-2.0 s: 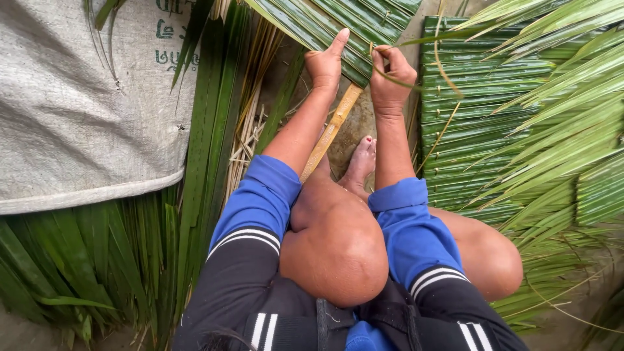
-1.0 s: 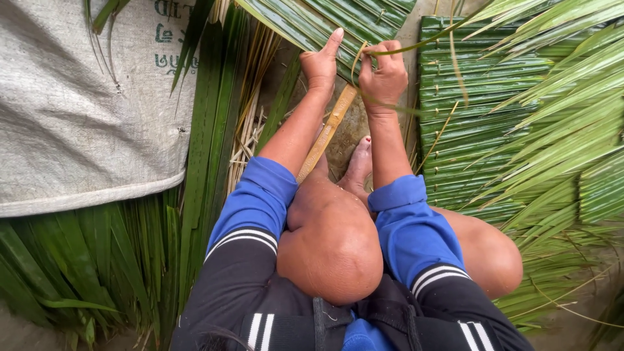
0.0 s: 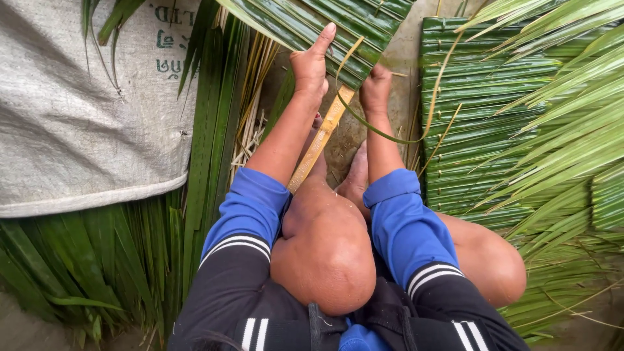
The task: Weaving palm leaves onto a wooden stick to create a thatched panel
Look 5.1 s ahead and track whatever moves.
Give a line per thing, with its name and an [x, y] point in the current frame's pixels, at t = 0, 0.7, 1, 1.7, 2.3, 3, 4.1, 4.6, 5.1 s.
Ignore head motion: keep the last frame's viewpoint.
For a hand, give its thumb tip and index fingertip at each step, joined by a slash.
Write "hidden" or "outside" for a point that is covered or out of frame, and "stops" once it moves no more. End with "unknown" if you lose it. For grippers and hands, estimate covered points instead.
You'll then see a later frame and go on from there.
long thin stitching strip: [375, 131] [434, 115] [408, 119] [413, 118] [412, 124] [418, 104] [388, 127] [385, 142] [402, 96]
left hand: [330, 31]/[319, 58] [329, 29]/[318, 57] [330, 31]/[322, 52] [328, 29]/[320, 53] [328, 30]/[320, 59] [331, 40]/[330, 57] [344, 54]/[337, 76] stops
right hand: [359, 70]/[358, 61] [369, 83]/[373, 69] [351, 74]/[351, 70] [345, 75]/[344, 69] [345, 75]/[346, 69] [351, 75]/[353, 69] [332, 126]/[329, 120] [437, 158]/[449, 163] unknown

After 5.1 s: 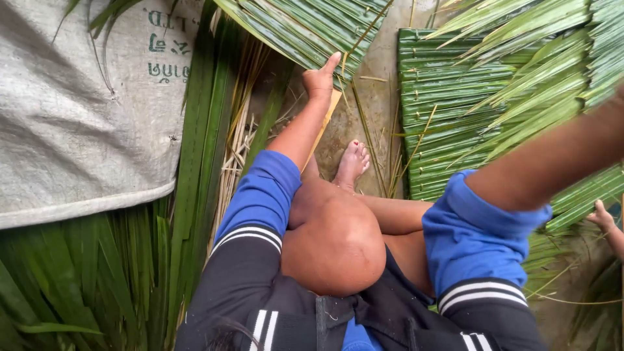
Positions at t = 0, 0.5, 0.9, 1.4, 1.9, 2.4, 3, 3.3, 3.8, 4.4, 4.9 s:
long thin stitching strip: [395, 84] [399, 70] [380, 83] [373, 51] [383, 68] [386, 64] [372, 40] [360, 28] [387, 53] [362, 42] [383, 55]
left hand: [337, 56]/[326, 78] [335, 64]/[335, 72] [335, 62]/[334, 75] [333, 62]/[333, 74] [335, 55]/[333, 72] [337, 53]/[333, 71] [338, 51]/[334, 68] [340, 52]/[333, 72] [336, 53]/[333, 67] [338, 55]/[333, 71] [345, 53]/[344, 66]

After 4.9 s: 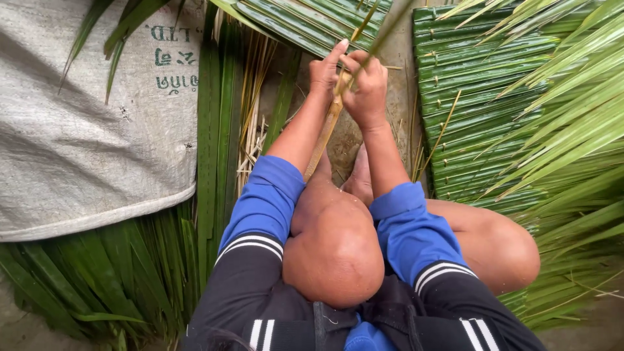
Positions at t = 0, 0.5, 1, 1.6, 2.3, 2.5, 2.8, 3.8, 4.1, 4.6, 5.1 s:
palm leaf thatch panel on a wooden stick: [324, 22] [320, 20] [320, 17] [326, 12] [332, 10] [331, 16] [331, 18] [333, 28] [324, 53] stops
long thin stitching strip: [375, 49] [349, 39] [320, 109] [335, 27] [284, 56] [302, 49] [313, 35] [314, 62] [281, 82] stops
long green palm leaf: hidden hidden hidden hidden hidden hidden hidden hidden hidden [208, 145] [210, 130]
left hand: [342, 46]/[343, 60] [342, 41]/[332, 62] [341, 46]/[341, 63] [345, 41]/[339, 64] [348, 40]/[340, 66] [348, 41]/[344, 57] [348, 39]/[343, 59] [344, 50]/[342, 68] [283, 123]/[278, 110] [267, 139]/[254, 125] [234, 150]/[219, 137]
right hand: [332, 76]/[339, 58] [318, 91]/[315, 95] [327, 89]/[331, 63] [344, 77]/[344, 74] [325, 92]/[328, 77] [338, 80]/[336, 76] [334, 82]/[331, 77] [326, 97]/[326, 90] [342, 82]/[347, 69] [367, 86]/[361, 84] [366, 89]/[361, 86]

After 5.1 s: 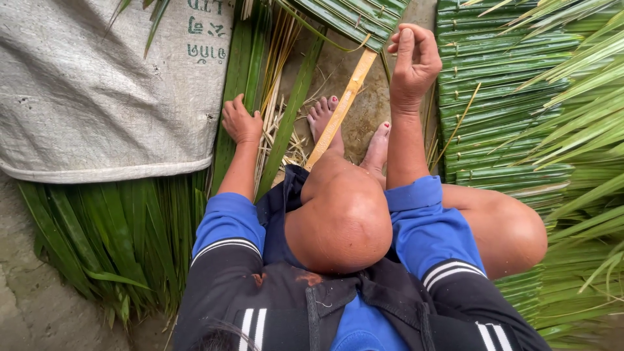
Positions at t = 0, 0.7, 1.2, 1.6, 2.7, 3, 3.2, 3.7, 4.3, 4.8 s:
long green palm leaf: [234, 88] [234, 99] [295, 104] [369, 74] [520, 118] [515, 95] [394, 58] [287, 63] [382, 86] [337, 67]
long dark green palm leaf: hidden hidden [224, 97] [232, 80] [225, 58] [240, 42] [236, 29] [188, 52] [361, 117] [321, 88]
left hand: [254, 113]/[242, 97] [228, 105]/[232, 91] [281, 133]/[290, 122] [244, 102]/[227, 83] [222, 80]/[210, 64] [250, 67]/[225, 27] [258, 38]/[263, 1] [57, 1]/outside [296, 90]/[293, 73] [310, 81]/[305, 76]
right hand: [404, 33]/[399, 30] [341, 61]/[335, 60] [291, 116]/[288, 105] [390, 49]/[390, 36] outside/[611, 135] [564, 75]/[523, 48] [395, 58]/[387, 48] [323, 114]/[319, 112] [387, 109]/[400, 100] [336, 78]/[333, 52]

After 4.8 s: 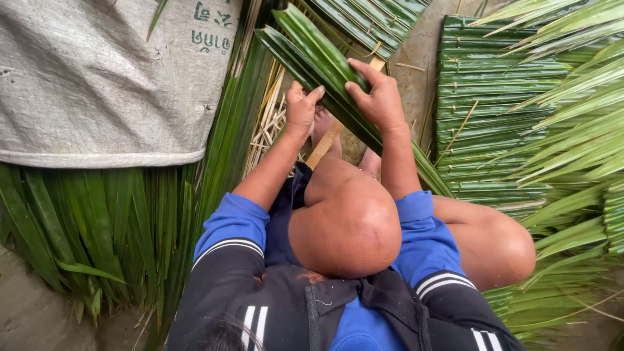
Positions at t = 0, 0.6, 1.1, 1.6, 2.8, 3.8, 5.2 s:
long green palm leaf: [353, 80] [352, 86] [351, 85] [379, 76] [379, 72] [382, 71] [370, 74]
long dark green palm leaf: [341, 101] [343, 100] [345, 99] [372, 87] [373, 79] [379, 79] [372, 81]
left hand: [321, 90]/[315, 84] [326, 87]/[321, 86] [330, 84]/[328, 87] [324, 49]/[315, 60] [327, 39]/[318, 50] [361, 61]/[358, 71] [363, 70]/[360, 76]
right hand: [351, 90]/[350, 65] [348, 91]/[347, 67] [347, 90]/[347, 65] [391, 86]/[394, 70] [389, 77]/[394, 62] [391, 79]/[397, 64] [380, 70]/[378, 76]

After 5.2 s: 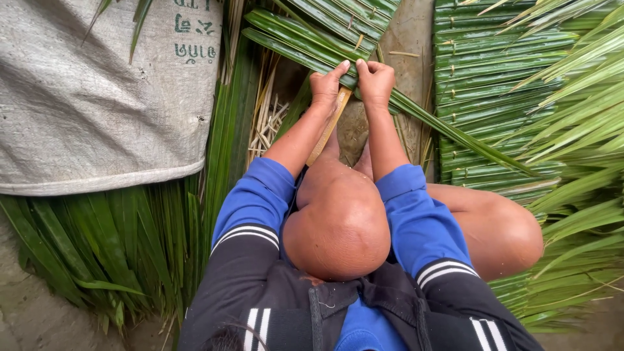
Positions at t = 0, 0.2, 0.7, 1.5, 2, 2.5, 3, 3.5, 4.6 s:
long green palm leaf: [351, 68] [350, 68] [337, 57] [322, 43] [317, 52] [320, 52] [319, 48] [321, 44] [311, 16]
long dark green palm leaf: [348, 81] [347, 81] [330, 69] [317, 59] [314, 70] [317, 69] [316, 65] [317, 60] [303, 31]
left hand: [344, 66]/[341, 71] [343, 66]/[342, 71] [342, 63]/[347, 75] [289, 25]/[287, 35] [279, 46]/[279, 45] [280, 45]/[283, 48] [281, 34]/[284, 36] [282, 28]/[286, 33] [330, 20]/[325, 43]
right hand: [361, 63]/[361, 69] [361, 60]/[362, 64] [363, 58]/[364, 57] [363, 56]/[368, 56] [363, 59]/[357, 59] [331, 95]/[325, 94] [329, 96]/[323, 94] [331, 94]/[323, 92] [373, 53]/[370, 48]

